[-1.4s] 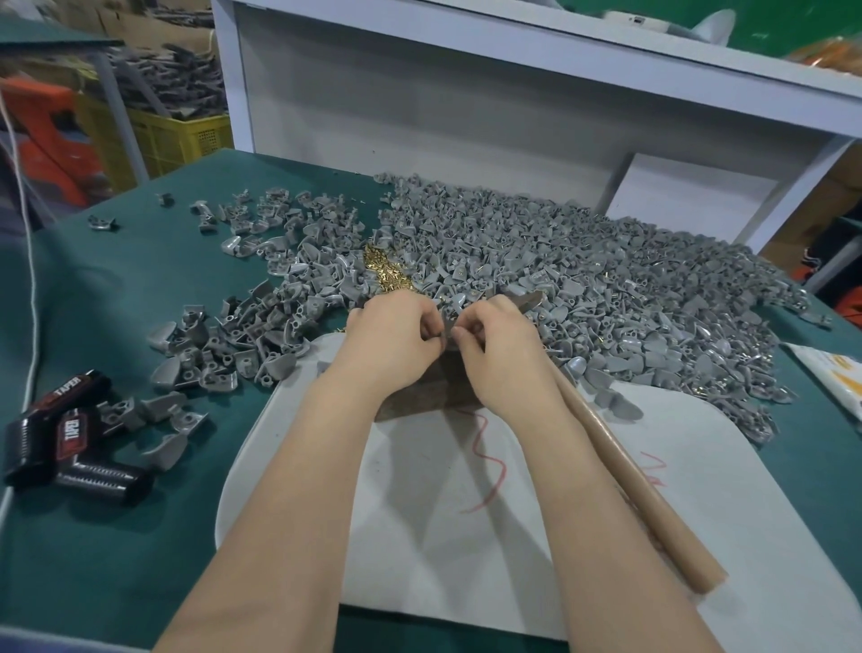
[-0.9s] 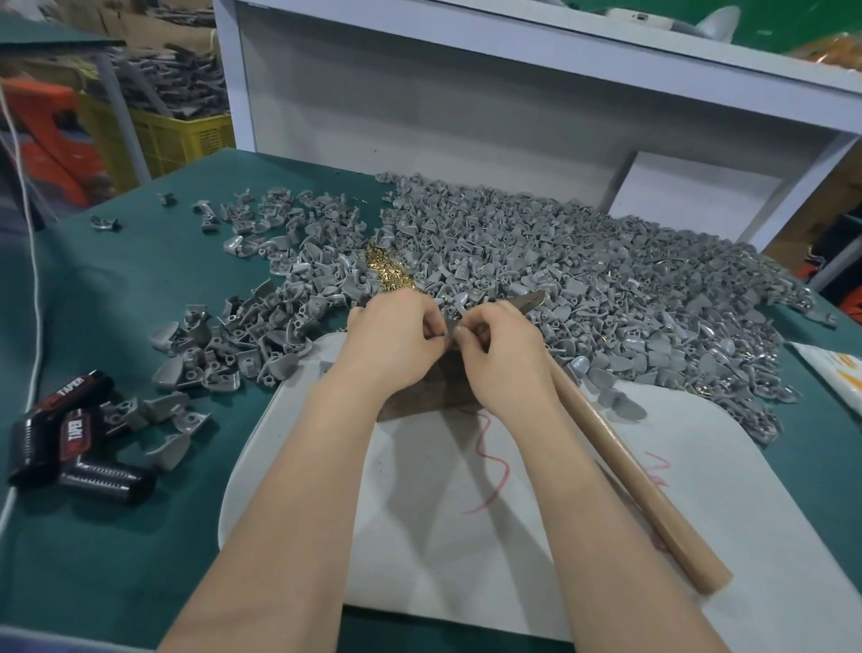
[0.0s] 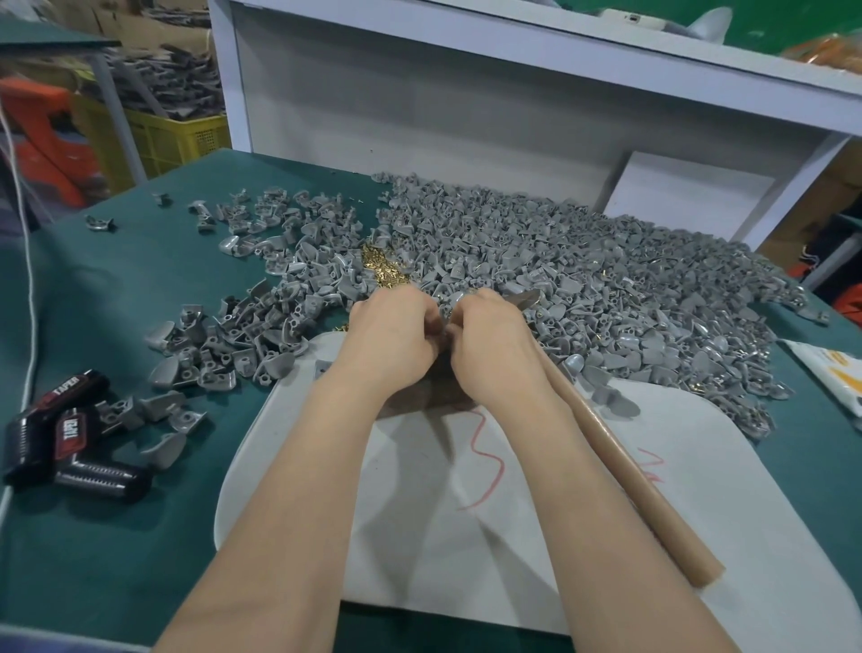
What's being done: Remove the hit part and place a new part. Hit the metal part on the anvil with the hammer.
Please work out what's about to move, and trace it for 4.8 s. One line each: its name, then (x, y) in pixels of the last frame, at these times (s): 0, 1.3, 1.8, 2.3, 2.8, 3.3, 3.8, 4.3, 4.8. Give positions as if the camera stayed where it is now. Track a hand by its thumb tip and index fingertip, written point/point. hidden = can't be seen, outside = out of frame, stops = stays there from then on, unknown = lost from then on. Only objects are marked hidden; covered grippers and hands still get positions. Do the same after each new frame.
wooden-handled hammer: (591, 424) (602, 352) (608, 343) (615, 380) (573, 368) (572, 388) (570, 414) stops
small gray metal part: (444, 334) (451, 339) (452, 337) (447, 340) (451, 337) (460, 309) hidden hidden hidden
small gray metal part: hidden hidden hidden hidden hidden hidden hidden (365, 300) (457, 304)
left hand: (436, 333)/(444, 337) (445, 336)/(441, 339) (447, 336)/(440, 343) (441, 334)/(440, 340) (448, 333)/(444, 337) (462, 314)/(466, 308) (294, 228)/(292, 203) (306, 227)/(303, 204) (453, 299)/(455, 305)
right hand: (457, 322)/(454, 314) (542, 318)/(536, 279) (554, 308)/(554, 251) (532, 347)/(515, 297) (533, 320)/(527, 306) (461, 313)/(459, 308) (326, 370)/(331, 342) (371, 310)/(359, 291) (458, 318)/(460, 305)

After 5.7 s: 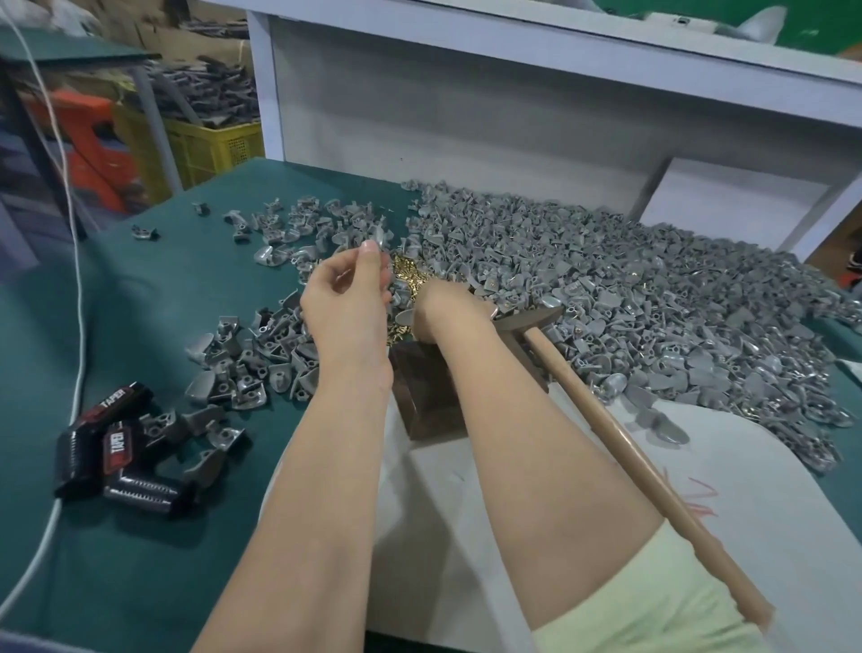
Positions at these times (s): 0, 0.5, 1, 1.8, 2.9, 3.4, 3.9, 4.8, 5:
wooden-handled hammer: (622, 447) (622, 447) (622, 447) (622, 447) (622, 447) (622, 447) (619, 440) (697, 397) (678, 414)
small gray metal part: (380, 241) (413, 248) (502, 351) (495, 361) (493, 363) (493, 362) (500, 363) (490, 351) (489, 353)
left hand: (368, 243)/(372, 248) (407, 248)/(409, 249) (502, 343)/(495, 345) (490, 358)/(495, 360) (487, 356)/(490, 359) (489, 354)/(490, 359) (488, 357)/(489, 358) (477, 351)/(475, 358) (475, 350)/(476, 354)
right hand: (426, 321)/(428, 310) (421, 315)/(424, 310) (528, 317)/(522, 309) (497, 352)/(502, 355) (491, 351)/(499, 361) (499, 350)/(504, 359) (550, 388)/(578, 412) (595, 351)/(580, 280) (588, 358)/(568, 298)

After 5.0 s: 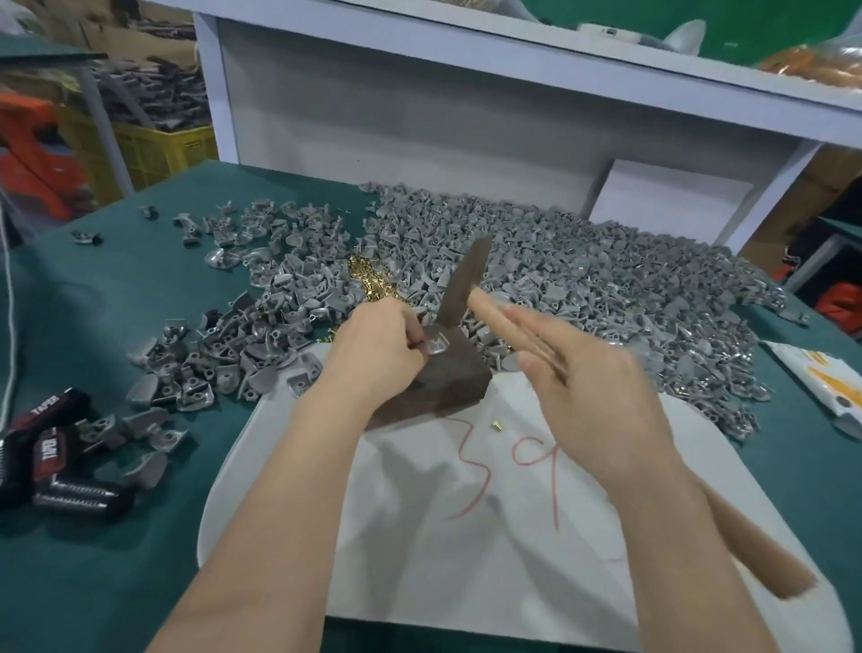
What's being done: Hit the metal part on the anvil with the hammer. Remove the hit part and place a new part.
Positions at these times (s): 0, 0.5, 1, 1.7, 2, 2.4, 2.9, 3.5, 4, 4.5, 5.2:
wooden-handled hammer: (586, 385) (563, 375) (567, 396) (573, 425) stops
small gray metal part: (436, 345) (437, 344) (453, 310) hidden hidden hidden hidden hidden hidden hidden hidden
small gray metal part: hidden hidden hidden hidden (387, 280) (467, 337) (429, 348) (446, 328) (444, 313) (427, 346) (429, 350)
left hand: (423, 342)/(424, 346) (423, 340)/(423, 344) (449, 318)/(459, 310) (288, 237)/(275, 205) (358, 247)/(356, 216) (462, 330)/(469, 319) (407, 324)/(443, 323) (439, 333)/(448, 319) (436, 309)/(448, 303) (425, 348)/(424, 346) (429, 348)/(425, 345)
right hand: (523, 343)/(501, 287) (518, 327)/(515, 290) (453, 306)/(447, 313) (307, 345)/(301, 334) (391, 284)/(374, 282) (473, 329)/(473, 334) (501, 415)/(488, 415) (456, 331)/(447, 321) (453, 315)/(450, 314) (434, 335)/(428, 337) (437, 337)/(434, 340)

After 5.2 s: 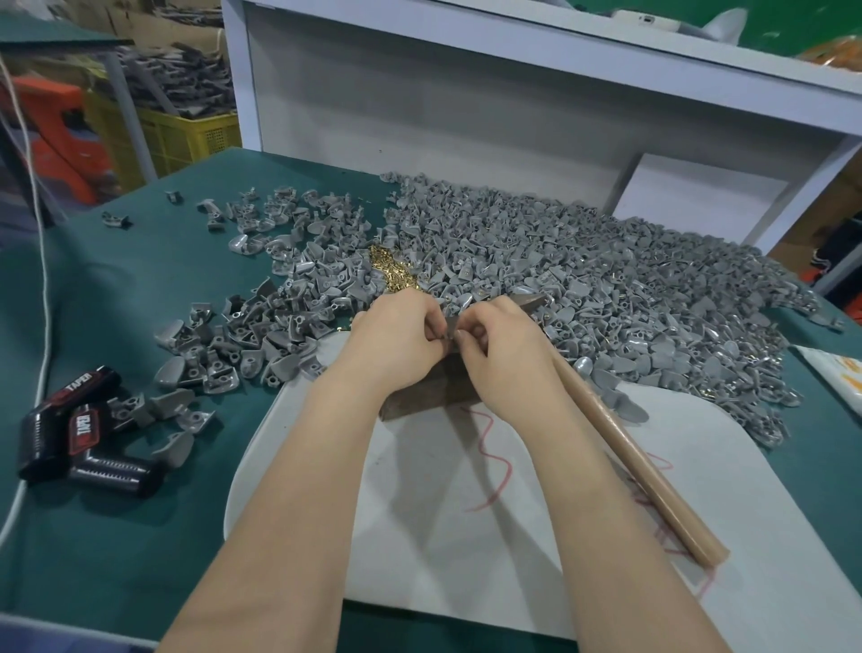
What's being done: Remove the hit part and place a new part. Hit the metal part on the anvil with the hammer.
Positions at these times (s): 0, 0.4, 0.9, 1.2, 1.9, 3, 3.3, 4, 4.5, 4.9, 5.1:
wooden-handled hammer: (601, 419) (601, 419) (601, 419) (599, 415) (602, 352) (569, 394) (578, 428) stops
small gray metal part: (451, 342) (452, 342) (452, 337) (460, 342) (458, 337) (458, 338) (470, 314) hidden hidden hidden hidden
left hand: (452, 340)/(448, 337) (453, 342)/(447, 339) (456, 337)/(447, 339) (453, 340)/(448, 341) (447, 337)/(444, 342) (452, 335)/(449, 334) (466, 320)/(472, 316) (328, 201)/(325, 173) (462, 298)/(469, 304) (453, 316)/(465, 304) (460, 318)/(468, 301)
right hand: (460, 329)/(457, 332) (463, 326)/(459, 331) (465, 326)/(457, 322) (528, 318)/(537, 324) (548, 318)/(547, 259) (528, 339)/(522, 327) (470, 324)/(463, 310) (330, 349)/(316, 352) (464, 314)/(462, 298) (469, 321)/(466, 310) (473, 321)/(468, 311)

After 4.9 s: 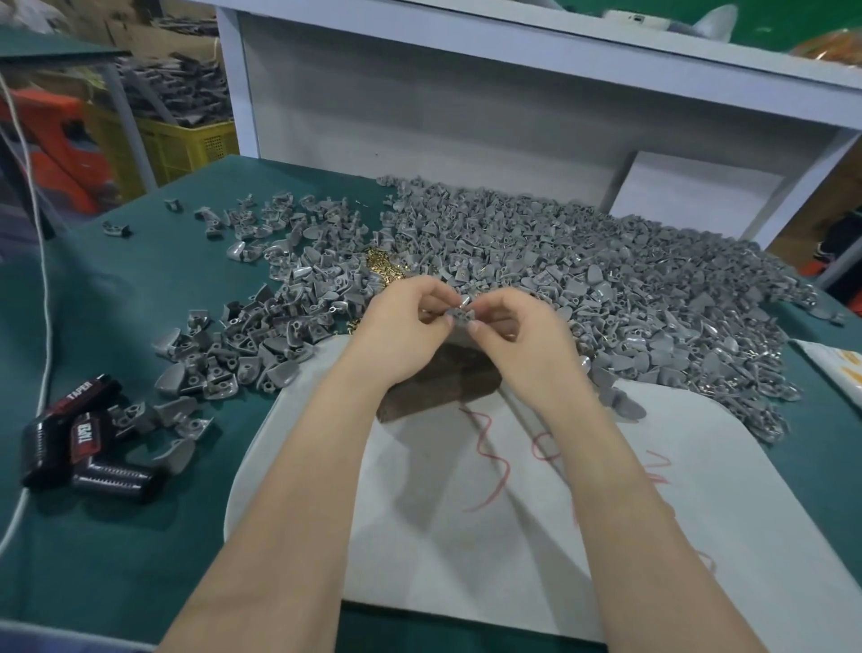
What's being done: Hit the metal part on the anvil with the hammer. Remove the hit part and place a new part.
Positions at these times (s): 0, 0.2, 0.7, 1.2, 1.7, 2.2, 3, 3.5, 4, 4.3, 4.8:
small gray metal part: (461, 311) (461, 312) (435, 282) (315, 220) (343, 224) (461, 339) (457, 344) stops
left hand: (450, 318)/(461, 305) (456, 319)/(464, 302) (434, 276)/(432, 273) (305, 226)/(299, 218) (336, 230)/(332, 224) (454, 323)/(452, 324) (453, 333)/(452, 336) stops
right hand: (466, 322)/(462, 312) (469, 322)/(465, 312) (454, 306)/(455, 281) (354, 313)/(362, 301) (346, 307)/(348, 312) (495, 312)/(491, 303) (463, 335)/(460, 338) stops

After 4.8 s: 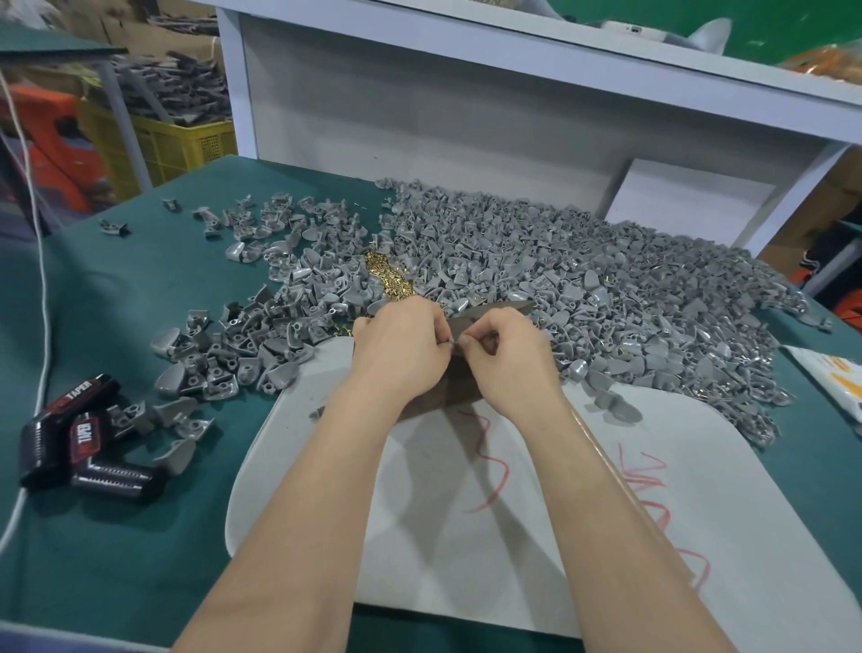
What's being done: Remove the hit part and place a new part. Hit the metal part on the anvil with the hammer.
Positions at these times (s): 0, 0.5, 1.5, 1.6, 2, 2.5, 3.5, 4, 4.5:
wooden-handled hammer: (579, 429) (575, 427) (566, 423) (567, 420) (601, 361) (586, 400) (578, 416) (574, 424) (574, 424)
small gray metal part: (455, 347) (455, 347) (463, 347) (463, 346) (451, 338) (447, 340) (464, 319) hidden hidden
left hand: (450, 336)/(451, 338) (449, 335)/(452, 340) (449, 336)/(450, 340) (447, 335)/(448, 340) (435, 332)/(438, 340) (436, 334)/(437, 338) (459, 328)/(466, 326) (342, 227)/(338, 202) (337, 228)/(333, 198)
right hand: (462, 333)/(464, 343) (462, 330)/(461, 339) (513, 369)/(532, 386) (518, 365)/(534, 380) (551, 314)/(554, 262) (521, 357)/(500, 298) (474, 321)/(473, 292) unknown

